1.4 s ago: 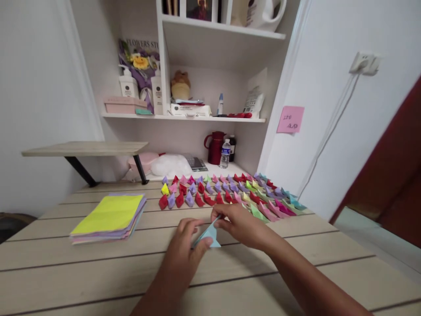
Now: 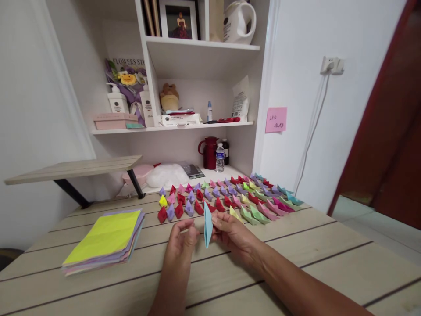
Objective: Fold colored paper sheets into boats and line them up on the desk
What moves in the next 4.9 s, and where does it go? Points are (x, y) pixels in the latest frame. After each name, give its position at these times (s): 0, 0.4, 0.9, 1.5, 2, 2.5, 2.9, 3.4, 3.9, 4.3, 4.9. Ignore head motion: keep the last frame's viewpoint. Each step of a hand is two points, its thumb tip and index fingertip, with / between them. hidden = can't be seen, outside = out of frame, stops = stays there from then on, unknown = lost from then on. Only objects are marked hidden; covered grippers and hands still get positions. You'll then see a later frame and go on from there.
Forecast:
light blue folded paper: (208, 225) (206, 232) (201, 241) (191, 240) (200, 241) (198, 244) (197, 243) (198, 242) (198, 241) (202, 272) outside
left hand: (192, 225)/(192, 223) (206, 233)/(202, 229) (207, 235)/(205, 239) (193, 239)/(194, 246) (196, 245)/(198, 235) (198, 247)/(197, 230) (194, 252)/(185, 219) (191, 251)/(181, 217) (192, 247)/(179, 216) (189, 263)/(167, 233) outside
right hand: (211, 218)/(211, 224) (209, 224)/(209, 230) (204, 228)/(210, 234) (200, 239)/(202, 227) (207, 245)/(203, 237) (207, 243)/(200, 240) (205, 242)/(190, 229) (209, 242)/(198, 228) (210, 242)/(198, 221) (217, 268)/(211, 264) outside

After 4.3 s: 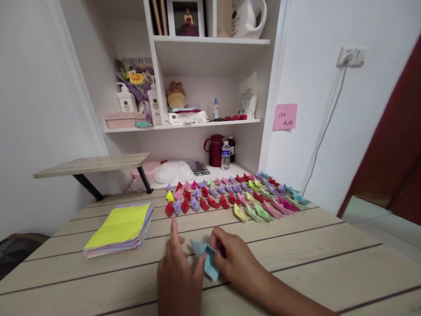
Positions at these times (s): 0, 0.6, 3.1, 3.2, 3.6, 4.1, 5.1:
light blue folded paper: (207, 260) outside hidden hidden outside hidden outside
left hand: (195, 251)/(175, 223) outside/(231, 315) unknown
right hand: (221, 257)/(216, 253) outside outside outside/(256, 312) outside outside/(264, 306) outside

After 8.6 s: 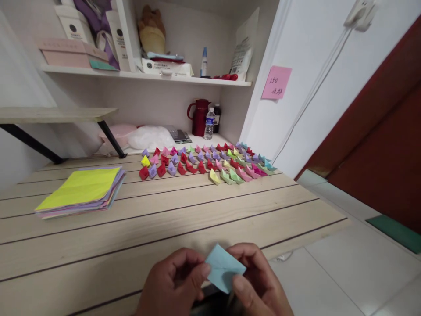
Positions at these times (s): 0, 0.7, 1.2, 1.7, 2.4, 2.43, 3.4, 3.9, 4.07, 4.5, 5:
light blue folded paper: (224, 268) (201, 283) (202, 278) (198, 269) (195, 269) (195, 269) (198, 273) (214, 228) (190, 184) (183, 180) (178, 183)
right hand: (241, 277)/(235, 263) (221, 287)/(205, 275) (222, 286)/(207, 275) (209, 267)/(211, 271) (200, 253)/(208, 262) (201, 253)/(209, 262) (220, 288)/(204, 278) (213, 239)/(219, 241) (190, 191)/(196, 191) (182, 187)/(186, 189) (178, 189)/(183, 193)

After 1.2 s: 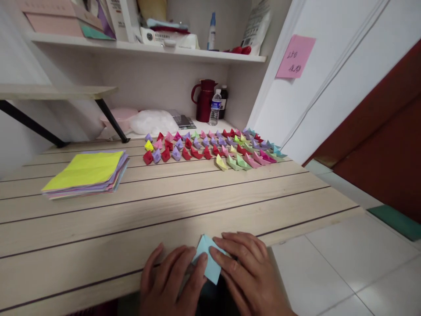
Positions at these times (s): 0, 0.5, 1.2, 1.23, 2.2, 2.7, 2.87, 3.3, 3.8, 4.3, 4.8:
light blue folded paper: (210, 257) (205, 249) (202, 249) (202, 249) (206, 253) (223, 212) (198, 166) (189, 164) (185, 166) (181, 166) (184, 169)
left hand: (196, 269)/(209, 259) (196, 263)/(198, 263) (190, 255)/(190, 255) (189, 255)/(190, 253) (190, 283)/(203, 257) (166, 214)/(173, 210) (168, 169)/(172, 172) (183, 166)/(176, 162) (185, 168)/(183, 177) (180, 166)/(180, 177) (182, 166)/(179, 181)
right hand: (230, 266)/(215, 255) (217, 248)/(218, 252) (207, 235)/(215, 243) (207, 235)/(216, 243) (228, 267)/(212, 257) (222, 222)/(228, 224) (199, 173)/(204, 174) (188, 170)/(193, 172) (185, 172)/(190, 176) (178, 172)/(190, 183) (192, 157)/(188, 157)

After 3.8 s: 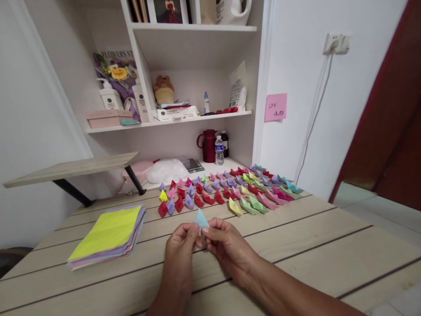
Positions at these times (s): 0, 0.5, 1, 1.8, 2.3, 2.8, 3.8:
light blue folded paper: (201, 221) (197, 221) (200, 226) (202, 229) (203, 228) (209, 255) outside
left hand: (201, 224)/(200, 234) (196, 221)/(197, 232) (198, 221)/(197, 238) (199, 220)/(197, 245) (198, 220)/(196, 240) (208, 244)/(202, 265) outside
right hand: (202, 230)/(207, 232) (195, 230)/(208, 241) (206, 214)/(202, 212) (203, 221)/(196, 221) (202, 228)/(200, 216) (209, 252)/(210, 249) outside

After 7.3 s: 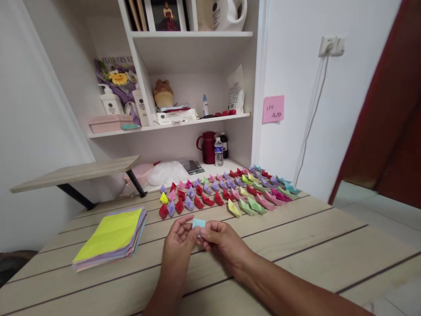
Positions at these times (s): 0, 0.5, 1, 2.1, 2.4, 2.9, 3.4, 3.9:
light blue folded paper: (199, 226) (199, 227) (199, 232) (194, 226) (199, 227) (199, 222) (202, 225) (204, 219)
left hand: (202, 227)/(194, 221) (199, 227)/(197, 238) (197, 224)/(194, 238) (190, 222)/(188, 230) (195, 222)/(195, 232) (199, 225)/(196, 226) (202, 226)/(198, 226) (198, 223)/(198, 224)
right hand: (198, 231)/(206, 241) (198, 229)/(208, 238) (197, 231)/(208, 237) (199, 223)/(200, 237) (199, 224)/(204, 233) (201, 225)/(206, 226) (203, 228)/(205, 225) (206, 216)/(208, 220)

